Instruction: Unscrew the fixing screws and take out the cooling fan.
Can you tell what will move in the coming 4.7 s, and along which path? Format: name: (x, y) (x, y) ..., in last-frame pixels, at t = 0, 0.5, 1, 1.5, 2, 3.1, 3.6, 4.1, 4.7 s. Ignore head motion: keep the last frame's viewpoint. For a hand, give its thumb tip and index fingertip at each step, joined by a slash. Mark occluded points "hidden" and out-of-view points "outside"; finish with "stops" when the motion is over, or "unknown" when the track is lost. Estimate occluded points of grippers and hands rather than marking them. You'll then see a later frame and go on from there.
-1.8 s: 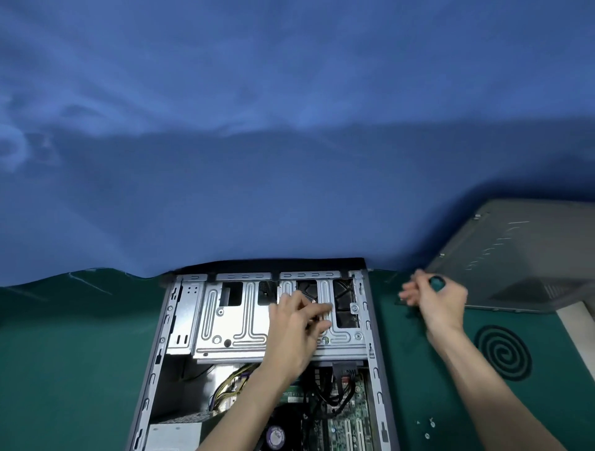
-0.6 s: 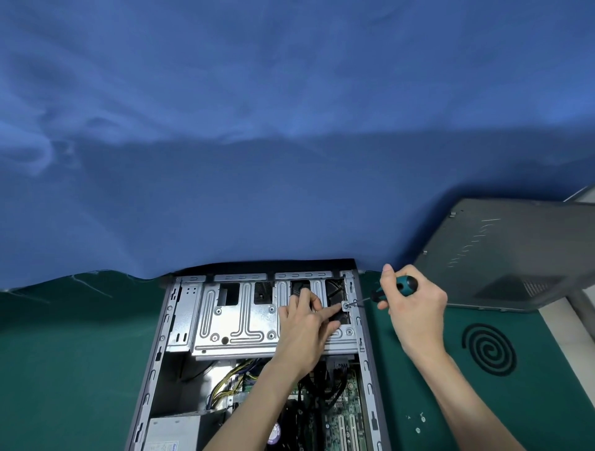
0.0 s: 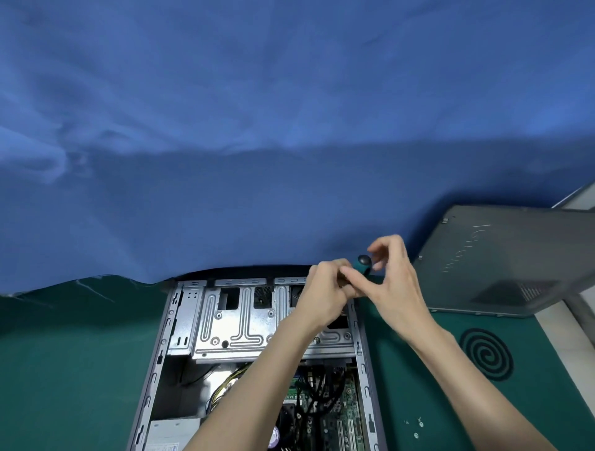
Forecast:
teal-handled screwdriver: (363, 266) (366, 264) (361, 267) (358, 269) (363, 269) (360, 271) (281, 258) (274, 267) (300, 269)
left hand: (356, 288)/(351, 288) (364, 292)/(347, 287) (359, 290)/(361, 275) (356, 289)/(351, 284) (358, 294)/(360, 276) (356, 290)/(352, 281) (297, 271)/(297, 266) (290, 280)/(289, 278) (312, 284)/(305, 287)
right hand: (344, 269)/(366, 253) (346, 273)/(349, 248) (361, 272)/(355, 248) (344, 274)/(344, 254) (351, 274)/(350, 246) (367, 264)/(360, 245) (342, 307)/(340, 294) (352, 312)/(342, 309) (384, 324)/(385, 321)

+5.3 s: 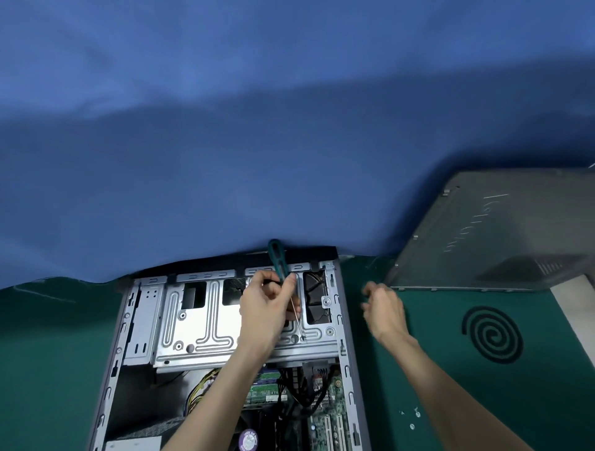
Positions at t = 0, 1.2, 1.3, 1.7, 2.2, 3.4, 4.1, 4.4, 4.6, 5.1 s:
teal-handled screwdriver: (279, 260) (318, 294) (349, 286) (335, 316) (333, 321) (338, 321) (359, 287) (355, 280) (381, 267) (322, 281)
left hand: (293, 275)/(285, 279) (320, 331)/(316, 315) (306, 341)/(295, 327) (271, 367)/(256, 358) (270, 371)/(274, 372) (272, 370)/(282, 377) (260, 315)/(255, 315) (262, 312)/(259, 315) (264, 313)/(253, 323) (263, 320)/(261, 312)
right hand: (372, 306)/(367, 294) (298, 292)/(301, 303) (329, 279)/(324, 291) (325, 319)/(345, 316) (326, 337)/(347, 318) (329, 331)/(350, 315) (343, 279)/(352, 297) (342, 268)/(350, 300) (364, 242)/(355, 265) (301, 264)/(294, 296)

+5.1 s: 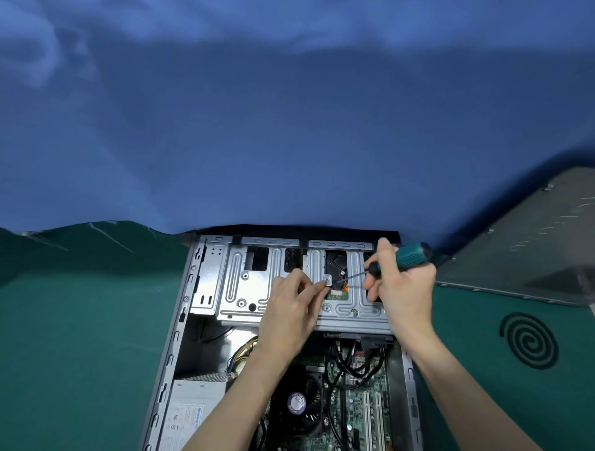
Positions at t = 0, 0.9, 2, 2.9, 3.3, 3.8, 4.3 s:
teal-handled screwdriver: (402, 259) (362, 249) (342, 234) (345, 243) (349, 240) (333, 244) (342, 239)
left hand: (326, 291)/(323, 283) (326, 282)/(322, 279) (340, 255)/(347, 242) (342, 266)/(352, 253) (346, 261)/(344, 249) (343, 270)/(337, 255) (342, 268)/(344, 252)
right hand: (381, 240)/(369, 270) (335, 238)/(347, 272) (344, 243)/(328, 220) (347, 246)/(333, 230) (348, 249)/(332, 224) (310, 256)/(309, 228) (332, 249)/(331, 211)

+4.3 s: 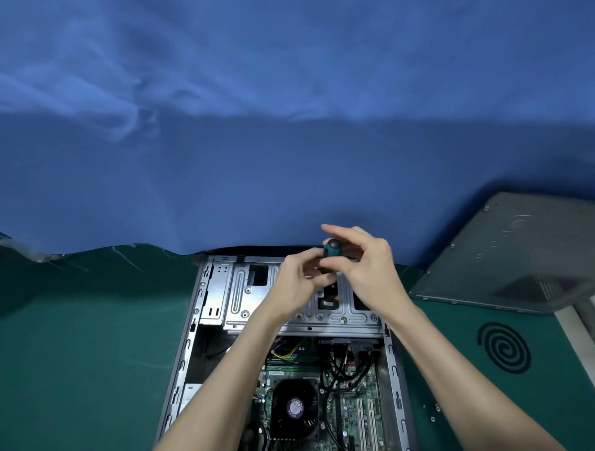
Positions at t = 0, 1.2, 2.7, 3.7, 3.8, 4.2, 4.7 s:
teal-handled screwdriver: (331, 252) (329, 251) (332, 252) (337, 248) (341, 249) (345, 250) (386, 240)
left hand: (332, 278)/(333, 264) (333, 272)/(332, 265) (332, 276)/(327, 259) (341, 283)/(329, 264) (332, 285)/(329, 261) (318, 296)/(315, 295) (322, 290)/(316, 293)
right hand: (323, 260)/(321, 229) (329, 256)/(319, 233) (316, 260)/(316, 235) (331, 255)/(328, 227) (339, 256)/(332, 229) (341, 254)/(335, 229) (385, 238)/(386, 213)

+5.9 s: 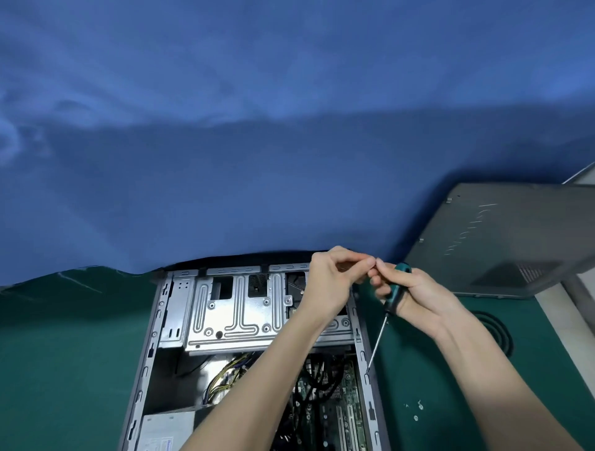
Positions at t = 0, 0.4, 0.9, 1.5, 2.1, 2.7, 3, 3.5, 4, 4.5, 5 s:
teal-handled screwdriver: (396, 287) (399, 318) (411, 276) (407, 291) (399, 303) (370, 282) (359, 281) (370, 282) (364, 284) (366, 288) (359, 291)
small silver screw: (376, 260) (382, 292) (388, 324) (388, 324) (388, 324) (388, 324) (388, 324) (388, 324) hidden hidden hidden
left hand: (372, 260)/(373, 259) (346, 291)/(348, 277) (333, 297)/(333, 287) (347, 332)/(348, 320) (345, 332)/(345, 323) (359, 297)/(367, 290) (368, 303)/(356, 294) (365, 302)/(367, 278) (357, 303)/(357, 296) (354, 304)/(342, 307) (368, 315)/(364, 300)
right hand: (372, 267)/(366, 267) (384, 315)/(385, 316) (396, 264)/(391, 275) (405, 267)/(404, 297) (389, 280)/(396, 311) (342, 279)/(362, 253) (353, 284)/(347, 269) (371, 292)/(362, 261) (353, 294)/(350, 270) (343, 297)/(348, 271) (363, 292)/(352, 265)

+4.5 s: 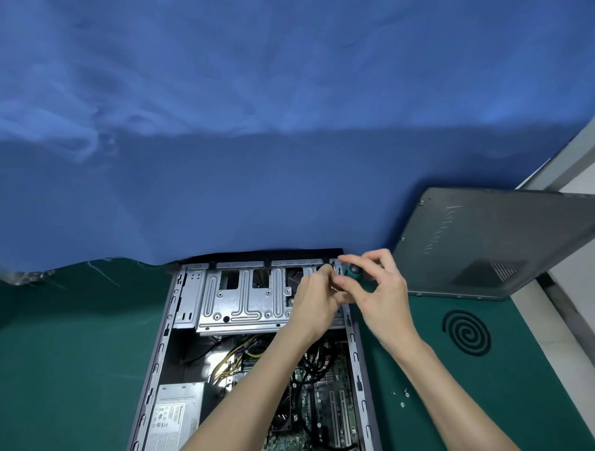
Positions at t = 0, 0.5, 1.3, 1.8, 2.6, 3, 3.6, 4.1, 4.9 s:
teal-handled screwdriver: (353, 272) (348, 275) (349, 272) (352, 271) (350, 274) (352, 270) (352, 275) (353, 271) (383, 260)
left hand: (344, 289)/(334, 290) (355, 297)/(352, 285) (349, 291)/(354, 278) (349, 291)/(342, 280) (349, 295)/(353, 282) (348, 294)/(345, 283) (346, 293)/(346, 284) (353, 298)/(352, 279) (329, 308)/(333, 300)
right hand: (334, 278)/(338, 257) (351, 275)/(341, 252) (353, 275)/(340, 250) (340, 275)/(337, 256) (355, 279)/(345, 251) (343, 277)/(339, 256) (349, 276)/(345, 250) (347, 275)/(345, 247) (375, 255)/(375, 232)

